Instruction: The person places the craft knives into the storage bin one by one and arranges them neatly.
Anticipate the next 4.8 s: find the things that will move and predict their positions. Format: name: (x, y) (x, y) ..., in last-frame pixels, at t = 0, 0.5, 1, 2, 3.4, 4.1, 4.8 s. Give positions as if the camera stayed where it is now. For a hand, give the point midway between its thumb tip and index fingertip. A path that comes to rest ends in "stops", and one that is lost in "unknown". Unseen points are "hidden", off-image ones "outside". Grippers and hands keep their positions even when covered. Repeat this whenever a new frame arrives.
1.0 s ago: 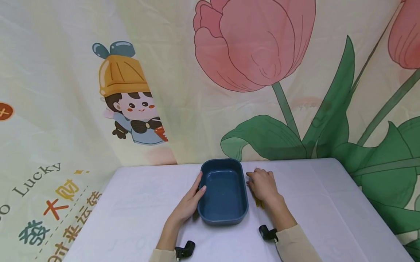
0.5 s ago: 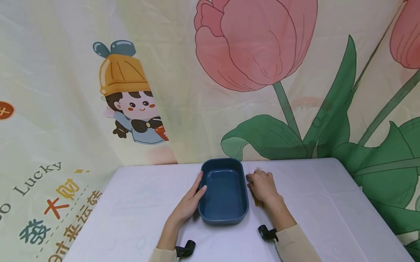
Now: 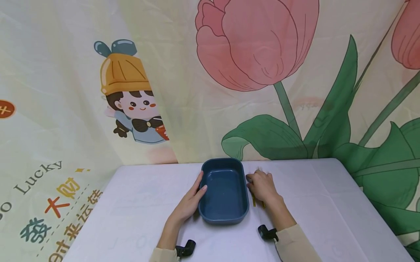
yellow craft knife with clear cap: (252, 192) (253, 193) (252, 190) (249, 179) (236, 179) (228, 182) (220, 187)
right hand: (236, 180) (236, 180) (235, 174) (234, 162) (221, 164) (213, 169) (206, 174)

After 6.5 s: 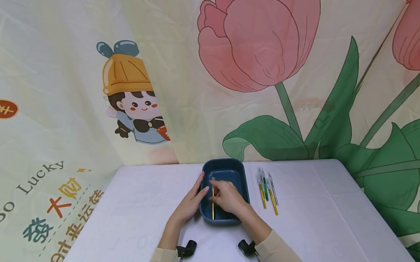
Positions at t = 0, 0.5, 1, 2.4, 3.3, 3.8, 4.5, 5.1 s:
right hand: (198, 188) (198, 193) (199, 195) (199, 195) (204, 184) (212, 175) (222, 169) (230, 164)

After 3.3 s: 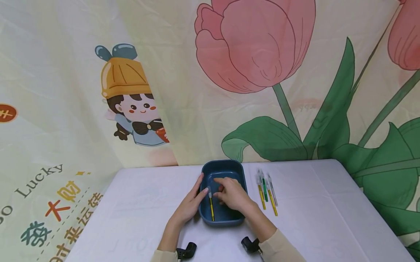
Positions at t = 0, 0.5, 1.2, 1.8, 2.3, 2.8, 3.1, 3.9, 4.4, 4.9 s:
right hand: (203, 185) (211, 177) (221, 170) (229, 165) (236, 164) (238, 165) (239, 166) (243, 172) (243, 174) (243, 177)

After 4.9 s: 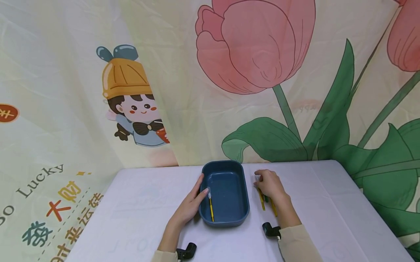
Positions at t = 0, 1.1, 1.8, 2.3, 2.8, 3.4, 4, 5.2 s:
yellow craft knife with clear cap: (261, 195) (257, 196) (256, 196) (255, 196) (253, 194) (251, 187) (248, 183) (239, 180)
right hand: (243, 177) (239, 183) (239, 184) (238, 184) (236, 179) (235, 172) (233, 168) (225, 168)

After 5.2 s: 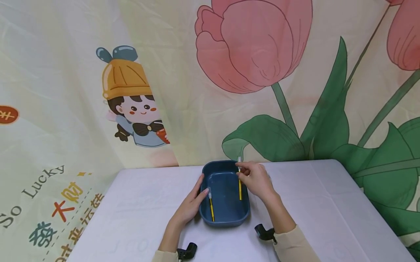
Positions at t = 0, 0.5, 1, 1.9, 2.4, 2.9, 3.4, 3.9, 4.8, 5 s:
yellow craft knife with clear cap: (240, 180) (233, 185) (228, 189) (220, 194) (216, 200) (216, 201) (215, 203) stops
right hand: (225, 168) (218, 173) (214, 176) (206, 182) (202, 187) (201, 189) (200, 191) (200, 195) (200, 199) (200, 199)

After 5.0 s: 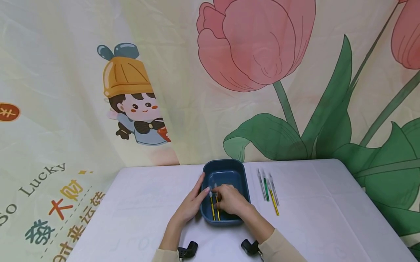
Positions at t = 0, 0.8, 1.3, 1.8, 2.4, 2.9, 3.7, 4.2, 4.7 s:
right hand: (202, 197) (202, 197) (202, 194) (204, 188) (211, 179) (217, 172) (233, 165) (239, 164) (244, 166)

